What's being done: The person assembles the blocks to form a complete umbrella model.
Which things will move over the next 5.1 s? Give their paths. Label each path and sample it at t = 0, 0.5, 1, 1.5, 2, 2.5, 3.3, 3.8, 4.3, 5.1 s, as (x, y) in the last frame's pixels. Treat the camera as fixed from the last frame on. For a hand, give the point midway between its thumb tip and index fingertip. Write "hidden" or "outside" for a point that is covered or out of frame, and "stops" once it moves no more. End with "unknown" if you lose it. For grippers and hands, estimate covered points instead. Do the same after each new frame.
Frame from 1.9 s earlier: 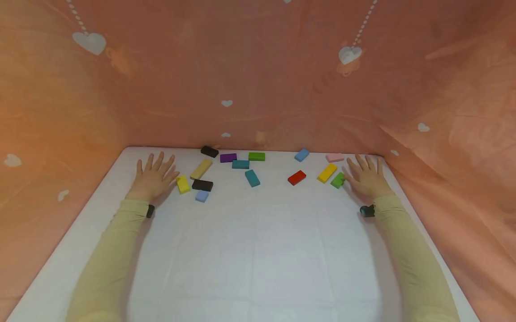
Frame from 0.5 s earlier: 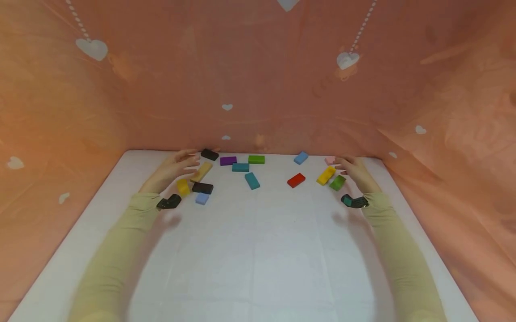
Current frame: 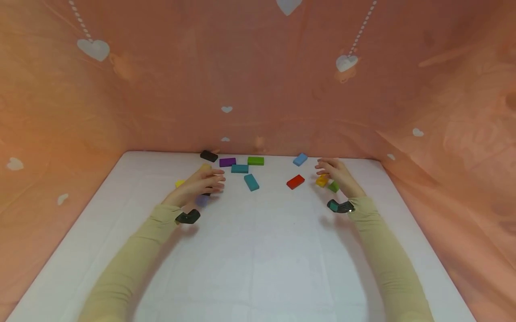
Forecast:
teal block: (252, 182) (252, 182) (252, 182) (252, 182) (252, 182) (252, 181) (252, 183) (253, 184) (252, 186) (248, 208)
left hand: (217, 176) (227, 181) (235, 178) (244, 177) (247, 179) (247, 179) (248, 183) (249, 184) (247, 182) (244, 202)
right hand: (316, 162) (306, 168) (302, 170) (300, 171) (293, 179) stops

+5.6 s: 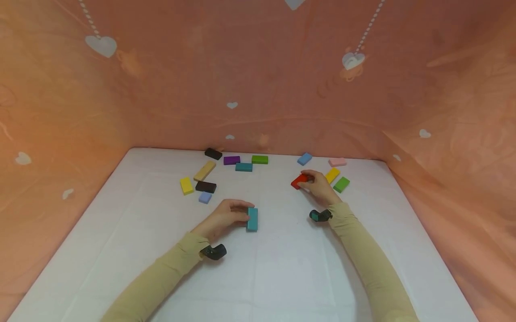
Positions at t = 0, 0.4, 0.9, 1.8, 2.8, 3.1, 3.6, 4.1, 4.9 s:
red block: (300, 181) (300, 181) (300, 181) (300, 181) (300, 180) (300, 180) (297, 179) (281, 181) (261, 190)
right hand: (297, 178) (297, 178) (297, 178) (297, 179) (298, 180) (298, 180) (294, 179) (279, 179) (260, 189)

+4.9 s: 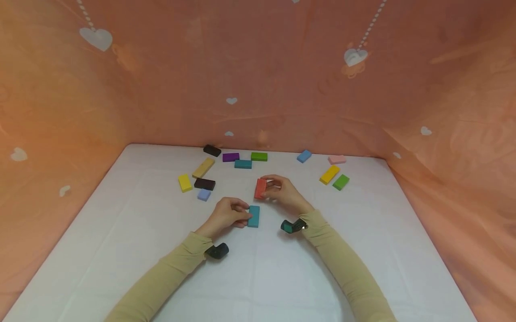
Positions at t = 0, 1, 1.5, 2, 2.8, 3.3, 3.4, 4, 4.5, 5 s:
red block: (260, 189) (256, 197) stops
green block: (259, 157) (259, 157) (259, 157) (259, 157) (259, 157) (259, 157) (259, 157) (258, 157) (261, 161) (264, 166)
right hand: (258, 188) (253, 195) (253, 195) (261, 173) (259, 160) (258, 158) (258, 158) (260, 157) (263, 161) (266, 166)

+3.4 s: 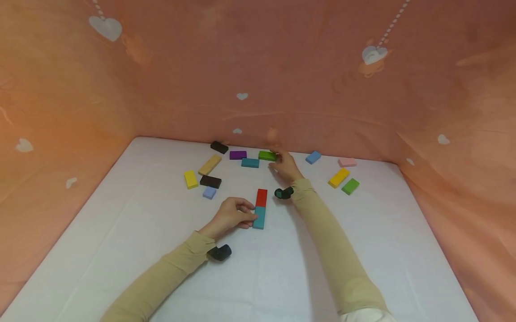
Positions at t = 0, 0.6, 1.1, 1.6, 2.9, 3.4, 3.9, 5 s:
green block: (268, 156) (267, 156) (270, 160) (273, 165) (280, 160) (270, 169) (265, 178) (264, 181)
right hand: (266, 157) (268, 156) (271, 160) (274, 166) (281, 157) (270, 161) (264, 170) (263, 177)

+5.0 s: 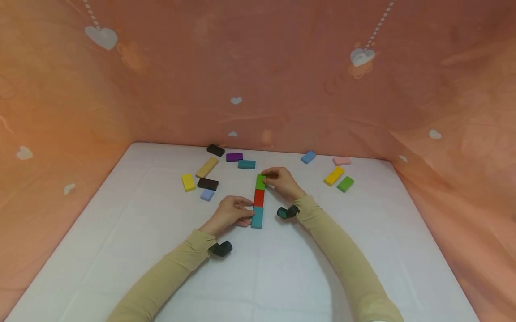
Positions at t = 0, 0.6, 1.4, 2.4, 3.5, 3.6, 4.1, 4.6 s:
right hand: (259, 178) (258, 181) (259, 184) (274, 177) (332, 175) stops

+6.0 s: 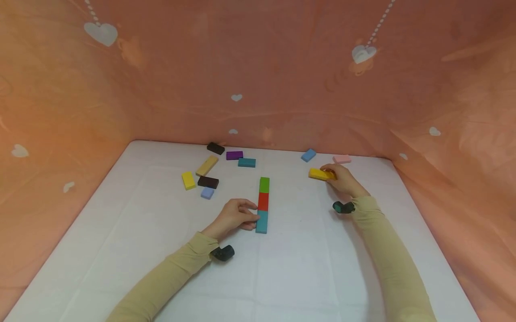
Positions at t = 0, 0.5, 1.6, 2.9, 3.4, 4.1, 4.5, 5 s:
long yellow block: (322, 174) (308, 168) (279, 175) (277, 179) stops
right hand: (321, 175) (306, 169) (279, 175) (276, 180) (278, 181) (283, 181) stops

